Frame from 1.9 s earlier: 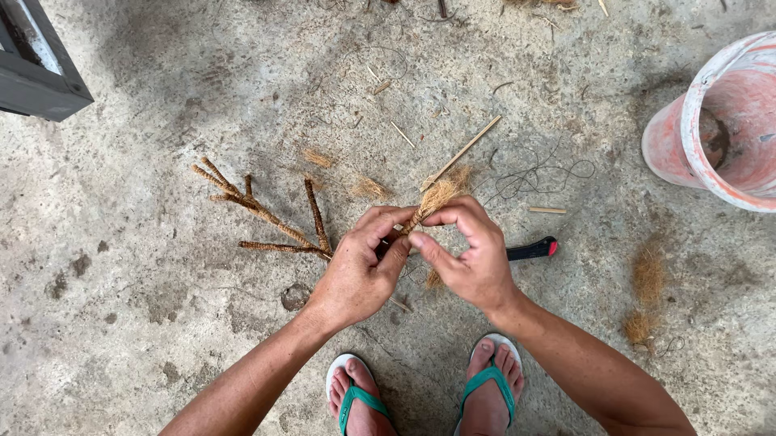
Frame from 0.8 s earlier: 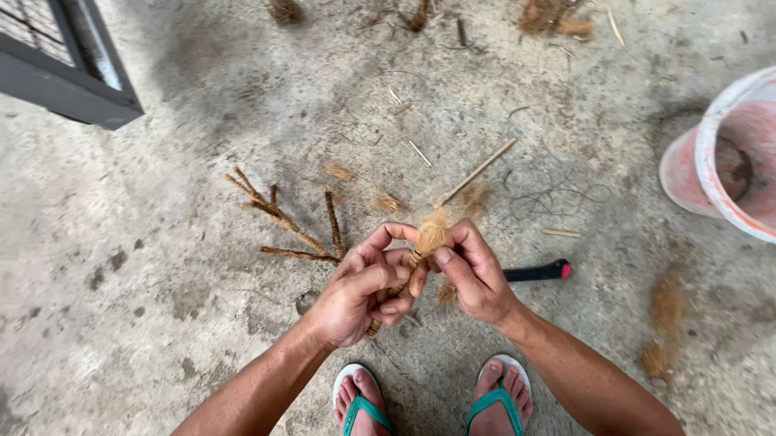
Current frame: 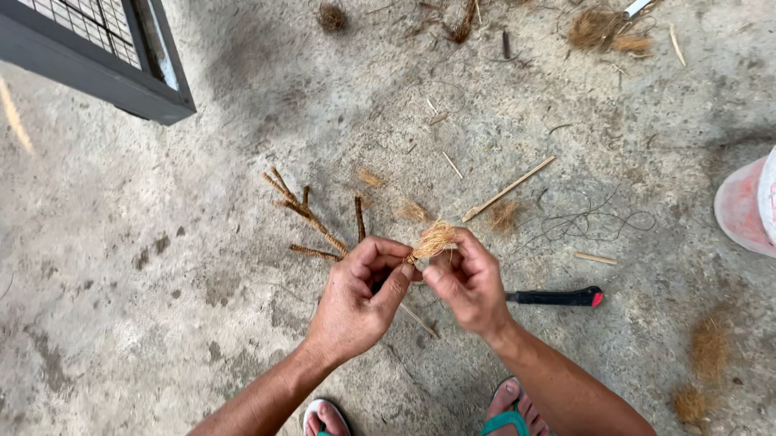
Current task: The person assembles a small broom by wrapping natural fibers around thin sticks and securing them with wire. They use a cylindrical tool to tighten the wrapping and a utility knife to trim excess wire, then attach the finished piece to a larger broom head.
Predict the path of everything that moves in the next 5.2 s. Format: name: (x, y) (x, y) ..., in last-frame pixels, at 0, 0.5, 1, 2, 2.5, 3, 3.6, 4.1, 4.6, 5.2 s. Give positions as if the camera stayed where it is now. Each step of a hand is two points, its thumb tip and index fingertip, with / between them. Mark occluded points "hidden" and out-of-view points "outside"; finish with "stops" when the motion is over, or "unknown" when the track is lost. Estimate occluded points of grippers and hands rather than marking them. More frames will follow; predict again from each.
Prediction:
short fiber-wrapped stick with tufted end: (412, 258) (429, 272) (442, 271) (425, 289) (426, 281) (406, 253) (421, 263) (407, 281) (399, 288) (402, 278)
left hand: (408, 270)/(408, 258) (420, 286)/(416, 270) (423, 307)/(456, 278) (418, 311)/(432, 263) (422, 300)/(440, 269) (401, 264)/(414, 256) (405, 271)/(419, 266) (408, 258)/(431, 263) (415, 255)/(428, 253) (405, 244)/(428, 249)
right hand: (432, 269)/(425, 241) (449, 262)/(449, 268) (466, 274)/(453, 270) (446, 292)/(443, 279) (449, 281)/(436, 268) (436, 277)/(431, 253) (435, 277)/(426, 267) (443, 264)/(438, 265) (440, 251)/(436, 251) (444, 247)/(438, 245)

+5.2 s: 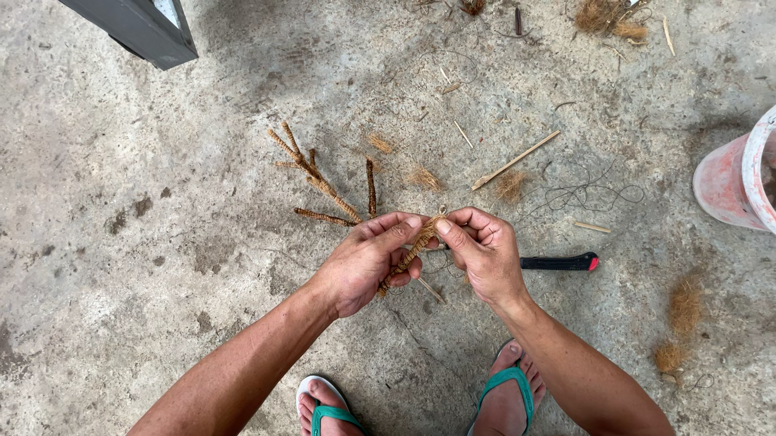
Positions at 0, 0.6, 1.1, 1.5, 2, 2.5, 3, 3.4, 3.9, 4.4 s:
short fiber-wrapped stick with tufted end: (407, 257) (393, 228) (401, 226) (415, 233) (438, 228) (435, 236) (439, 240) (434, 235) (396, 267) (434, 259)
left hand: (413, 221)/(432, 227) (402, 218)/(405, 193) (402, 219)/(363, 172) (374, 205)/(334, 171) (397, 248)/(401, 243) (396, 232)/(405, 202) (433, 259)/(445, 248) (428, 246)/(440, 231) (434, 267)/(447, 258) (431, 269)/(440, 260)
right hand: (446, 226)/(439, 225) (464, 224)/(459, 211) (419, 281)/(411, 256) (448, 248)/(442, 236) (500, 218)/(490, 206) (481, 230)/(472, 219) (465, 250)/(460, 237) (464, 245)/(467, 241) (441, 264)/(449, 252) (469, 269)/(462, 244)

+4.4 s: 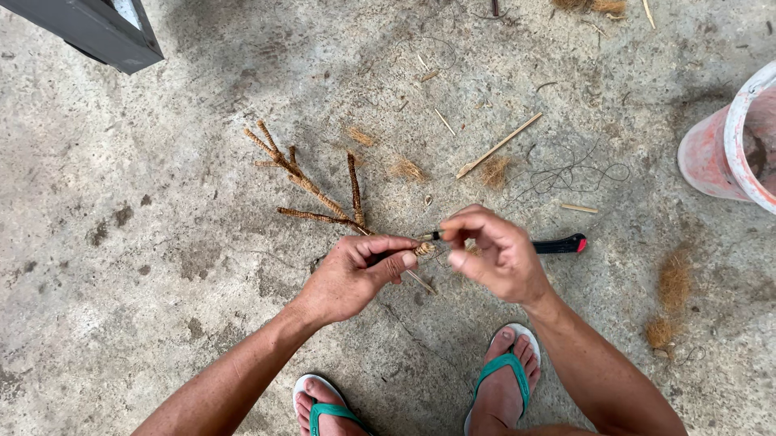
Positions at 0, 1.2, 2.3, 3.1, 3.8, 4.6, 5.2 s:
short fiber-wrapped stick with tufted end: (418, 251) (414, 249) (437, 247) (445, 248) (418, 240) (363, 228) (364, 204)
tuft of brown coconut fiber: hidden (449, 255) (463, 266) stops
left hand: (415, 262)/(424, 251) (437, 267)/(420, 248) (458, 261)/(457, 256) (453, 262)/(461, 260) (416, 248)/(429, 252) (365, 236)/(376, 239) (375, 216)/(368, 195)
right hand: (454, 260)/(445, 235) (464, 262)/(465, 260) (470, 259)/(468, 251) (458, 252)/(457, 241) (436, 291)/(432, 285) (367, 156)/(369, 143) (428, 178)/(425, 167)

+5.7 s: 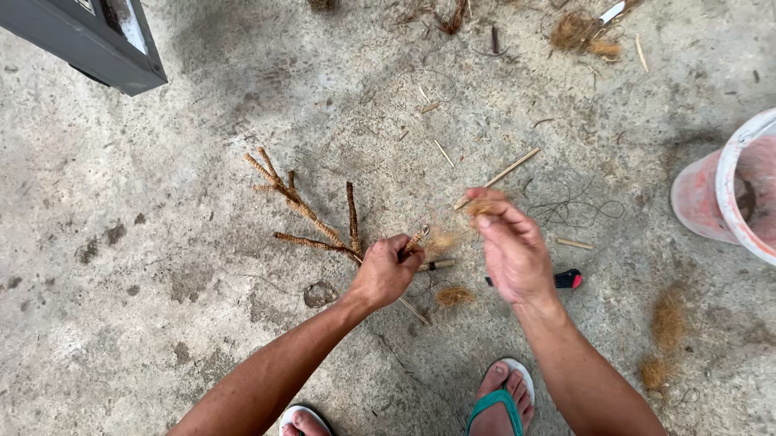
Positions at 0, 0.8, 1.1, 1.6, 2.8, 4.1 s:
short fiber-wrapped stick with tufted end: (412, 242) (411, 241) (413, 232) (403, 262) (405, 270) (412, 277)
tuft of tan coconut fiber: (485, 208) (614, 187) (548, 201) (454, 250) (462, 263) (481, 278)
left hand: (418, 256)/(419, 262) (422, 250)/(420, 255) (410, 255)/(414, 203) (423, 271)/(429, 217) (447, 287)/(449, 261) (441, 289)/(460, 269)
right hand: (481, 225)/(478, 218) (598, 196)/(597, 189) (552, 216)/(552, 200) (463, 261)/(463, 245) (466, 282)/(459, 262) (474, 302)/(481, 292)

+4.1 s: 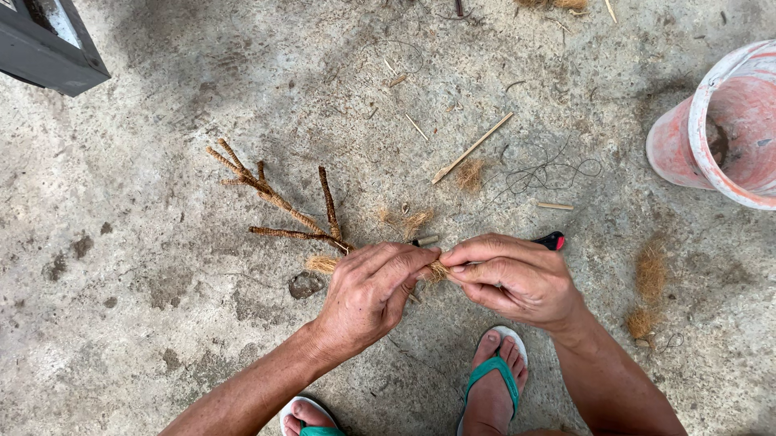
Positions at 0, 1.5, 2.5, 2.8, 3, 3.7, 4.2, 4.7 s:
short fiber-wrapped stick with tufted end: (386, 266) (412, 252) (419, 256) (396, 280) (394, 282) (401, 247) (370, 220) (365, 219)
bamboo tube spool with black thread: (421, 241) (421, 241) (421, 241) (421, 241) (421, 241) (421, 241) (421, 241) (436, 264)
tuft of tan coconut fiber: (436, 269) (416, 248) (422, 254) hidden hidden hidden hidden hidden
left hand: (417, 275)/(434, 252) (395, 245)/(414, 261) (417, 269)/(423, 258) (427, 288)/(436, 281) (422, 290)/(430, 286) (412, 266)/(425, 248) (372, 227)/(382, 228) (368, 229)/(384, 229)
right hand: (452, 284)/(457, 274) (414, 266)/(441, 283) (456, 278)/(459, 264) (446, 296)/(435, 279) (441, 291)/(429, 276) (427, 247)/(415, 238) (424, 251)/(431, 245) (455, 266)/(439, 248)

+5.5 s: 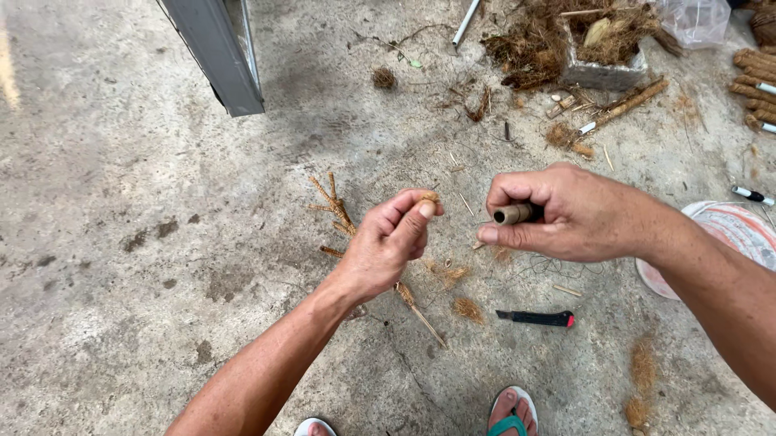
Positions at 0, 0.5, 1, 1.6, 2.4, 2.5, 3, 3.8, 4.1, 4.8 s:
short fiber-wrapped stick with tufted end: (427, 200) (429, 206) (418, 201) (409, 203) (419, 210) (418, 213) (430, 235) (411, 198) (382, 228) (429, 209)
bamboo tube spool with black thread: (518, 214) (494, 184) (530, 120) (544, 108) (496, 210) (492, 212) (463, 232) (461, 246) (455, 264) (476, 200)
left hand: (430, 206)/(445, 214) (427, 211)/(447, 221) (420, 207)/(430, 224) (413, 210)/(419, 216) (421, 219)/(425, 231) (421, 223)/(426, 231) (439, 247)/(447, 237) (412, 208)/(417, 211) (423, 216)/(416, 227) (428, 223)/(429, 225)
right hand: (490, 241)/(498, 229) (461, 200)/(465, 209) (486, 133)/(480, 141) (491, 125)/(473, 145) (470, 229)/(467, 205) (468, 227)/(466, 205) (463, 234)/(448, 212) (444, 236)/(447, 226) (460, 237)/(456, 226) (446, 208)/(449, 222)

